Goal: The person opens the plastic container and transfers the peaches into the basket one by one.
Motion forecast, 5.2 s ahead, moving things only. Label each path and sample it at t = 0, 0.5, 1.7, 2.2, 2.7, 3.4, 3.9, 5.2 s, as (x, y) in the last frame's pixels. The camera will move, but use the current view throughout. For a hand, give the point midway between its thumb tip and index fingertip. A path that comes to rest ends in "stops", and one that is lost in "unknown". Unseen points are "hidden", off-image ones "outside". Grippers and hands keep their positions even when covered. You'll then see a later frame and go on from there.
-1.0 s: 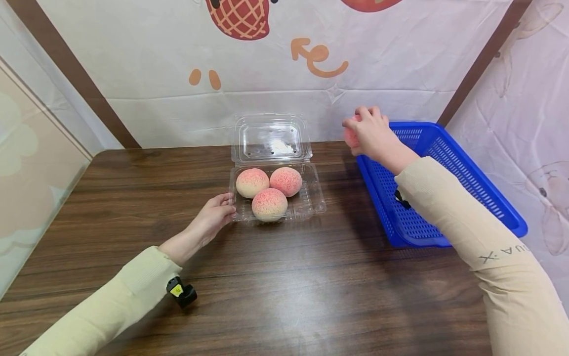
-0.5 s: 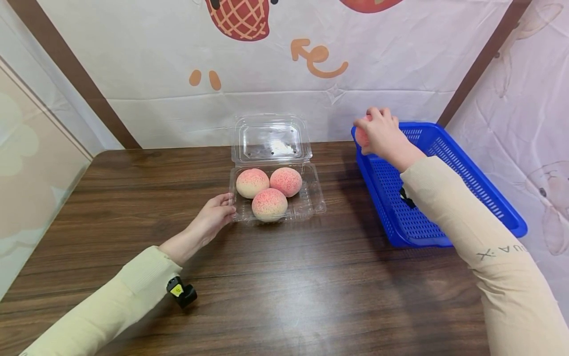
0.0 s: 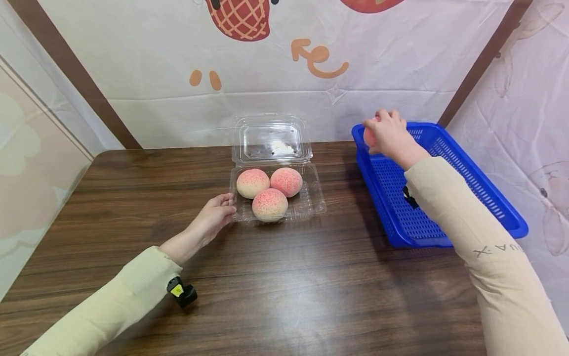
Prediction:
pink and cream peach: (377, 136) (381, 141) (381, 156) (382, 161) (384, 164) stops
right hand: (354, 138) (358, 142) (360, 155) (361, 161) (361, 164) (363, 161) (363, 157) (360, 145)

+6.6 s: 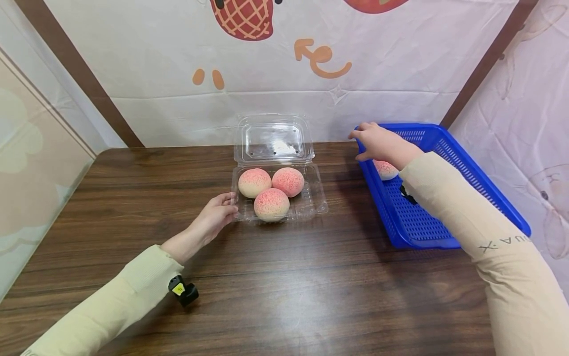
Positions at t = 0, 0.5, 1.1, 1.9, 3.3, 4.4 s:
right hand: (342, 150) (332, 154) (320, 159) (310, 165) (289, 177) (277, 183)

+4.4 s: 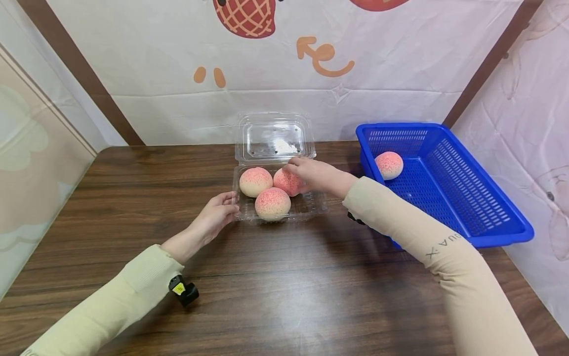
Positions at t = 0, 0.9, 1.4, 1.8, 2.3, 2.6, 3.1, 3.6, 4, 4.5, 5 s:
pink and cream peach: (289, 181) (293, 185) (297, 189) (297, 190) (297, 190) (298, 186) (299, 179) (302, 174) (305, 170) (308, 165) (315, 159)
right hand: (279, 182) (277, 186) (279, 194) (277, 197) (278, 195) (279, 192) (280, 184) (283, 181) (285, 178) (289, 174) (295, 167)

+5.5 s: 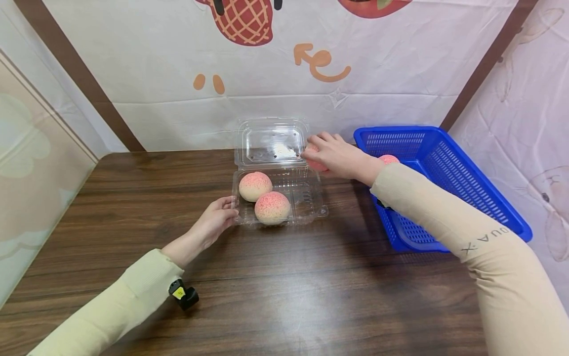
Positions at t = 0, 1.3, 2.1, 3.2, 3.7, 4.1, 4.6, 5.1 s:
pink and cream peach: (320, 157) (341, 144) (354, 139) (369, 137) (376, 137) (382, 137) (390, 137) (395, 139)
right hand: (300, 166) (322, 153) (335, 148) (349, 146) (357, 147) (363, 146) (370, 145) (374, 145)

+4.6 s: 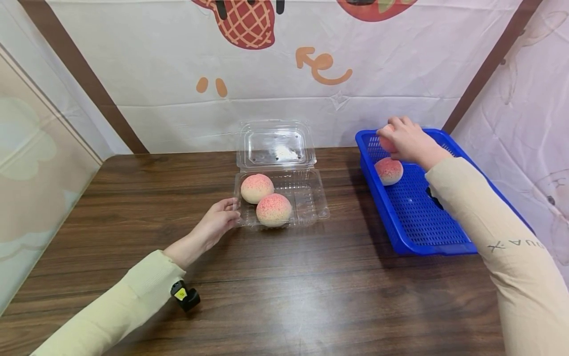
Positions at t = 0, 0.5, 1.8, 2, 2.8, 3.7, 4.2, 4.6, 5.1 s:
pink and cream peach: (392, 139) (397, 141) (416, 152) (416, 156) (417, 169) stops
right hand: (372, 147) (376, 147) (394, 154) (394, 156) (394, 171) (395, 163) (392, 161) (391, 157) (384, 149)

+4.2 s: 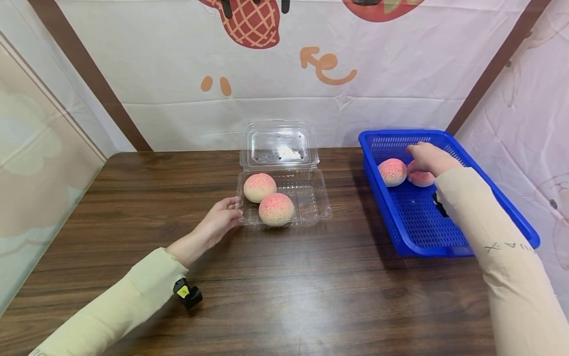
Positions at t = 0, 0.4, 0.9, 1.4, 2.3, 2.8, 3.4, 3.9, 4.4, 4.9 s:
right hand: (396, 162) (394, 158) (388, 150) (385, 146) (379, 144) (373, 146) (365, 149) (359, 154) (352, 156) (346, 159)

